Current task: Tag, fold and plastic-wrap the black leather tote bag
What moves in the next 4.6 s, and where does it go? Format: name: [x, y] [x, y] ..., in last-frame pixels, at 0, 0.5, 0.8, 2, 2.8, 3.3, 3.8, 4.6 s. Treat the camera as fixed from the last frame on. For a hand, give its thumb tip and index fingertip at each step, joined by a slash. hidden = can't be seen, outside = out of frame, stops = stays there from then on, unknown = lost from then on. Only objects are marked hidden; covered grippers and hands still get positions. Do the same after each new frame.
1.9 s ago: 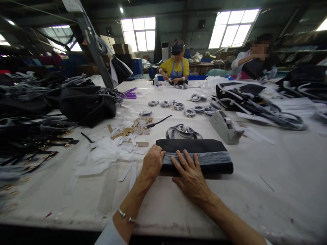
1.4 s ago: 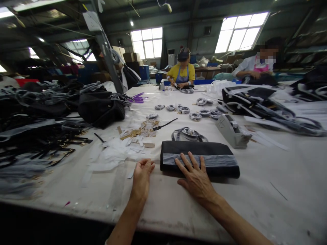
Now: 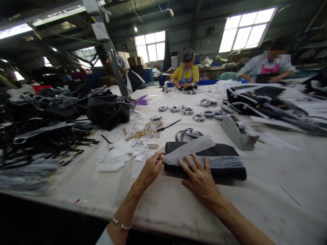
translucent white wrapping strip: [189, 148] [179, 141] [179, 143] [207, 162] [202, 160] stops
left hand: [163, 161]/[167, 154] [164, 158]/[163, 159] [164, 160]/[161, 163] [188, 162]/[184, 162] [188, 163]/[185, 160] [189, 159]/[185, 162] [191, 159]/[186, 162] [191, 154]/[186, 160]
right hand: [180, 180]/[179, 161] [181, 180]/[179, 161] [180, 181]/[179, 160] [195, 173]/[192, 166] [213, 151]/[219, 160] [216, 153]/[219, 159] [217, 154]/[219, 160] [220, 155]/[219, 158]

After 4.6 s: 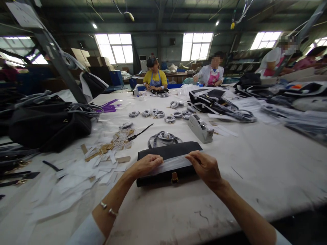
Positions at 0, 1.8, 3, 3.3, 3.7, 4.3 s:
right hand: [188, 156]/[187, 159] [189, 157]/[190, 159] [190, 158]/[190, 146] [191, 156]/[195, 158] [191, 156]/[197, 157] [194, 156]/[195, 159]

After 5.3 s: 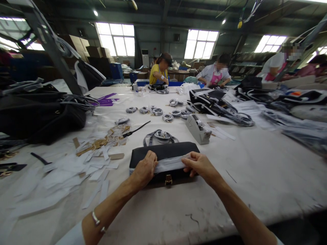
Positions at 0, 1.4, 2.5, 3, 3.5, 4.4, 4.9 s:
left hand: [155, 161]/[157, 164] [178, 176]/[178, 161] [178, 180]/[181, 164] stops
right hand: [181, 158]/[184, 160] [186, 157]/[188, 161] [179, 158]/[188, 141] [202, 140]/[201, 138] [200, 125]/[202, 128] unknown

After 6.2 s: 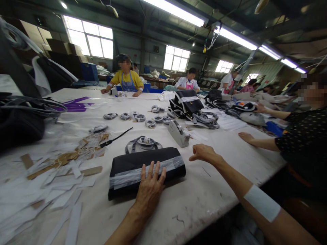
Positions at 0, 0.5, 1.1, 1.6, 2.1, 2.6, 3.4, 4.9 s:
black leather tote bag: [148, 171] [148, 171] [152, 170] [157, 200] [152, 187] [158, 167] stops
left hand: [167, 183]/[166, 169] [168, 183]/[167, 169] [123, 172]/[112, 160] [111, 237]/[115, 217] [107, 210]/[120, 202] [118, 198]/[123, 194] [137, 193]/[145, 187] unknown
right hand: [189, 160]/[194, 155] [167, 164]/[172, 146] [174, 164]/[172, 155] [196, 196]/[194, 187] [189, 183]/[183, 182] [169, 186]/[160, 173] [219, 209]/[211, 201] unknown

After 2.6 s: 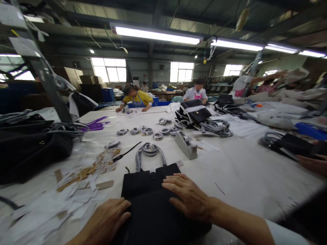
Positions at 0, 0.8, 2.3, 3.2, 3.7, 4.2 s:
left hand: [126, 212]/[131, 209] [145, 209]/[154, 203] unknown
right hand: [173, 201]/[163, 187] [235, 234]/[226, 223] unknown

